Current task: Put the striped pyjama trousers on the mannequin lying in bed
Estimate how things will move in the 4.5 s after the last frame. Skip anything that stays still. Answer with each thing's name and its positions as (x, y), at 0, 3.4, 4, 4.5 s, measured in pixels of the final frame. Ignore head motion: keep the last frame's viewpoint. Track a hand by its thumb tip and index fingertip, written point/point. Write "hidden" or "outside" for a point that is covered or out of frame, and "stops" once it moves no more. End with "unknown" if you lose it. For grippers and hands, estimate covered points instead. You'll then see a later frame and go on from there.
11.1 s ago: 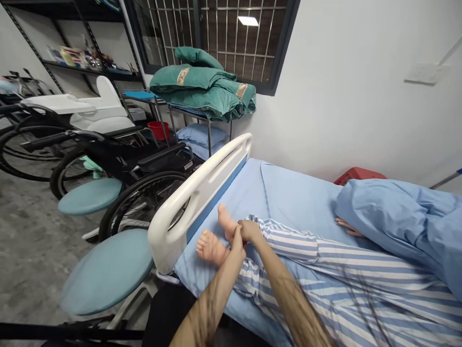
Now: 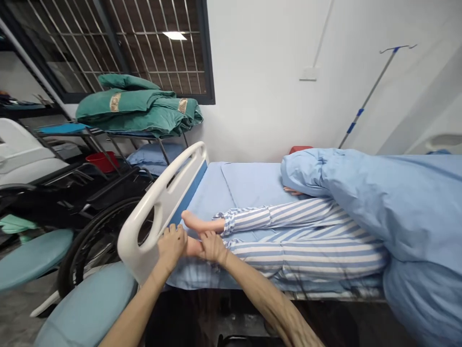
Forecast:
patient mannequin: (204, 232) (198, 238) (196, 237) (194, 236)
left hand: (183, 231)/(180, 228) (177, 230)/(178, 238) (181, 236)/(183, 238) (180, 240)/(179, 235)
right hand: (193, 255)/(199, 236) (202, 265)/(205, 247) (197, 237)/(200, 223) (196, 239)/(203, 219)

